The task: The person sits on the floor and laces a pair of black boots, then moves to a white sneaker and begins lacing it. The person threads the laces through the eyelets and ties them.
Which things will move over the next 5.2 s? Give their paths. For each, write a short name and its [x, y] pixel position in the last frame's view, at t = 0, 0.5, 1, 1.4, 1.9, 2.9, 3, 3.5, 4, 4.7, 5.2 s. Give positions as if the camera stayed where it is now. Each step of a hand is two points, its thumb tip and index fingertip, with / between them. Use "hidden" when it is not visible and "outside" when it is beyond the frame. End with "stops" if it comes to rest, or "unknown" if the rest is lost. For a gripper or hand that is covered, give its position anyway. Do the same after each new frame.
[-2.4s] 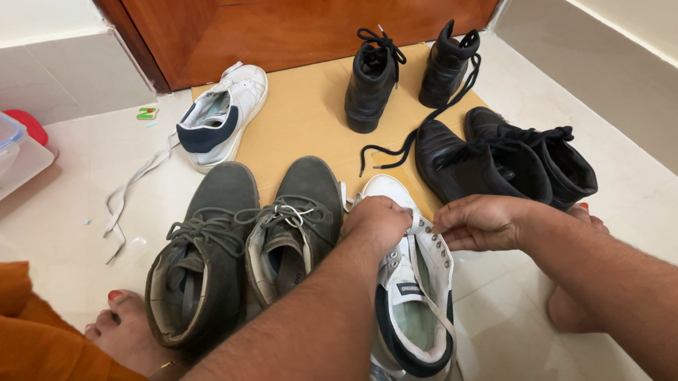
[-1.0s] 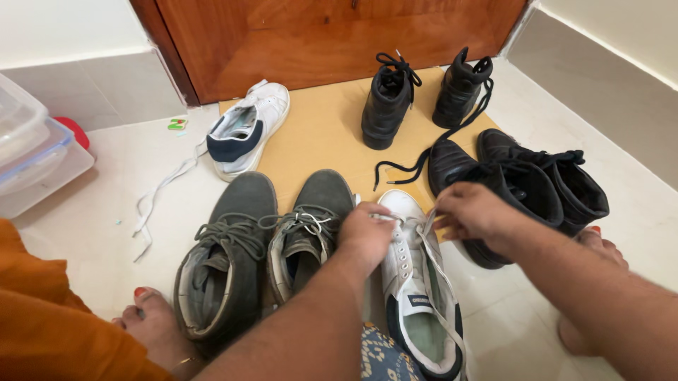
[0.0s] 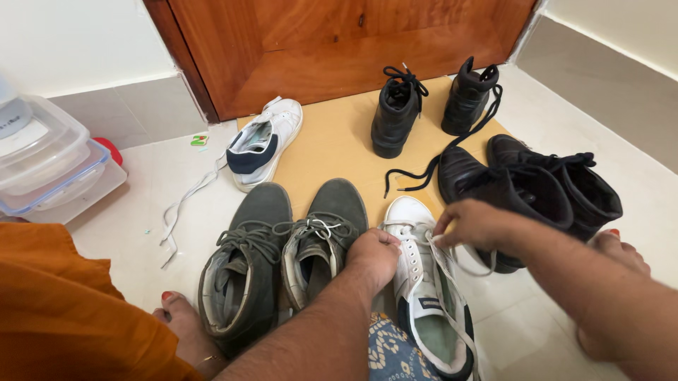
white shoelace: [436, 246] [437, 213] [440, 179] [446, 211] [432, 220] [429, 182] [425, 179] [416, 193] [423, 214] [416, 219] [406, 225]
left hand: [399, 250]/[398, 247] [400, 250]/[399, 248] [399, 250]/[399, 249] [398, 250]/[400, 249] [398, 249]/[400, 248] [402, 244]/[400, 239] [414, 237]/[407, 226] [390, 200]/[396, 213] [365, 190]/[349, 179] [426, 241]/[391, 238] [392, 236]/[385, 233]
right hand: [438, 244]/[436, 236] [443, 186]/[439, 187] [447, 113]/[446, 123] [451, 189]/[460, 191] [455, 350]/[484, 367] [447, 113]/[434, 127] [449, 102]/[429, 107] [461, 178]/[464, 182] [465, 220]/[466, 235] [429, 230]/[428, 231] [412, 236]/[411, 235]

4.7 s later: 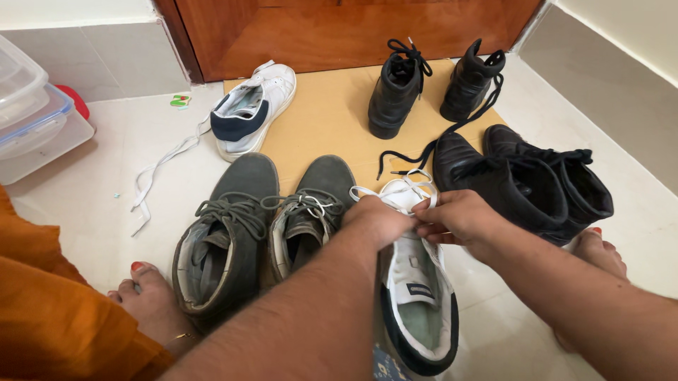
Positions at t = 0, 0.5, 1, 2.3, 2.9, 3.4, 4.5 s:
white shoelace: [405, 201] [393, 206] stops
left hand: [416, 223]/[380, 218] [379, 217]/[372, 213] [382, 213]/[375, 212] stops
right hand: [420, 212]/[418, 213] [401, 218]/[401, 216] [398, 222]/[398, 219] [398, 222]/[400, 219] [398, 222]/[400, 219] [399, 220]/[399, 217] [394, 225]/[398, 219]

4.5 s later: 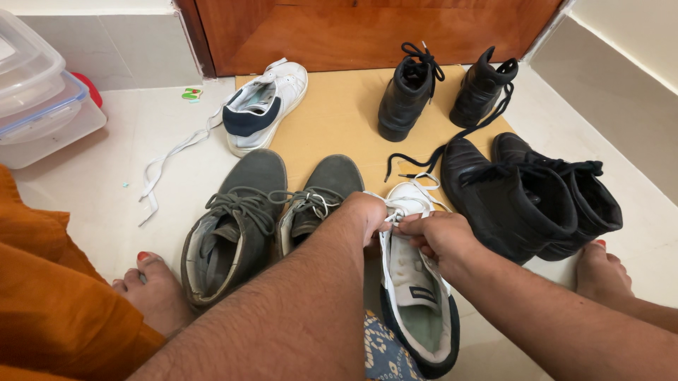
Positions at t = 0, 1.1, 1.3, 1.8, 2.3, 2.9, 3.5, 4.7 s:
white shoelace: [399, 210] [397, 188] [398, 171] [420, 172] [412, 194] [409, 210] [421, 193] [435, 211]
left hand: [392, 219]/[389, 216] [354, 120]/[352, 132] [357, 91]/[368, 95] [408, 199]/[408, 185] [382, 169]/[390, 176] [368, 174]/[365, 180] [433, 145]/[424, 170] [431, 208]/[425, 215]
right hand: [402, 229]/[405, 224] [445, 204]/[440, 203] [414, 199]/[409, 191] [448, 106]/[450, 105] [442, 176]/[440, 179] [452, 240]/[457, 242] [432, 183]/[431, 154] [448, 165]/[448, 184]

